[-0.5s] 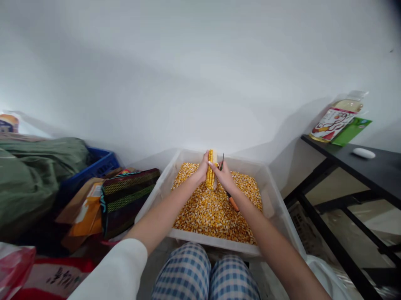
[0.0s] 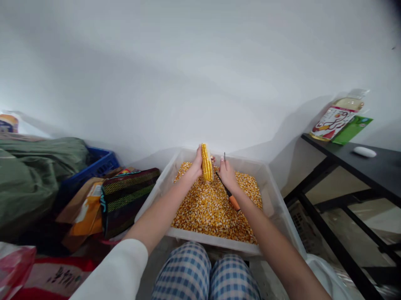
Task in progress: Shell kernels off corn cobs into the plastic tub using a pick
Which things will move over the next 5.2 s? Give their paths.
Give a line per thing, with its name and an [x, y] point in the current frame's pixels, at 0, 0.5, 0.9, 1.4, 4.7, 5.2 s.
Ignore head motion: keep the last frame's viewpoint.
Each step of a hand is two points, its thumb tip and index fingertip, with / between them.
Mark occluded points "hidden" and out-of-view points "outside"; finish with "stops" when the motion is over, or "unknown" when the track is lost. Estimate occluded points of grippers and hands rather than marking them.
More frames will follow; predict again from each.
yellow corn cob: [206, 165] [202, 162] [199, 159] [199, 159] hidden [200, 163]
orange-handled metal pick: [224, 185] [224, 186] [225, 186] [225, 186] [216, 179] [217, 178]
right hand: [221, 159]/[217, 167] [210, 168]/[209, 170] [210, 170]/[209, 174] [210, 170]/[210, 175] [207, 175]/[209, 178] [209, 170]/[210, 173]

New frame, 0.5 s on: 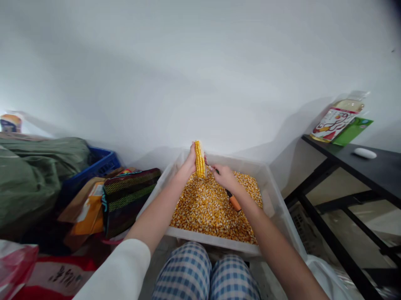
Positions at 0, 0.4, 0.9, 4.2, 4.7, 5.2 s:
orange-handled metal pick: [225, 187] [225, 187] [225, 187] [217, 179] [218, 179] [220, 181]

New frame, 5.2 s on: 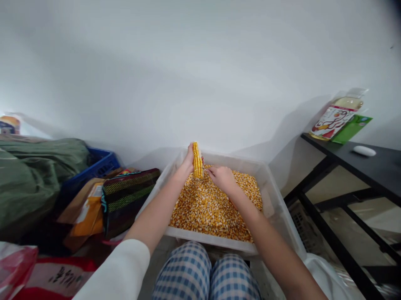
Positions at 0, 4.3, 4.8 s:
yellow corn cob: [197, 161] [207, 166] [206, 157]
orange-handled metal pick: [219, 181] [226, 190] [225, 189]
right hand: [208, 171]/[209, 173] [213, 162]/[209, 164] [214, 160]/[209, 165]

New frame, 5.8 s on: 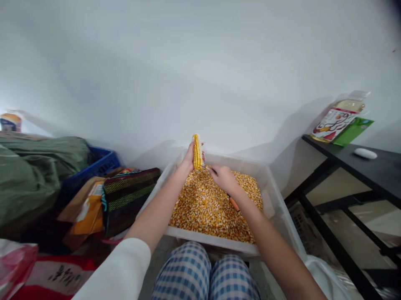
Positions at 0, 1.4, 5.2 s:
left hand: [193, 141]/[204, 143] [197, 142]/[207, 146] [200, 146]/[207, 149]

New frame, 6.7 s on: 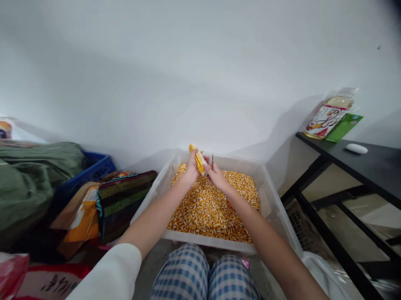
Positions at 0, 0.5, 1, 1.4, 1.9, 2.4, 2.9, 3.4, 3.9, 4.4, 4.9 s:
yellow corn cob: [199, 161] [193, 154] [196, 159] [200, 164] [199, 164] [199, 165] [199, 166] [200, 166] [205, 167] [207, 168] [213, 176]
left hand: [196, 148]/[203, 151] [187, 142]/[197, 146] unknown

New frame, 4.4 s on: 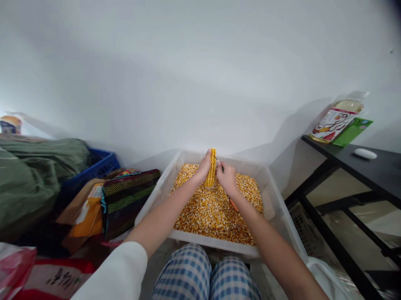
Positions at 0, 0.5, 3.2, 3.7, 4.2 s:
yellow corn cob: [211, 168] [218, 176] hidden [204, 162] [205, 165]
left hand: [210, 149]/[216, 161] [221, 155]/[231, 164] unknown
right hand: [218, 163]/[216, 169] [225, 157]/[226, 162] [214, 167]/[215, 171] stops

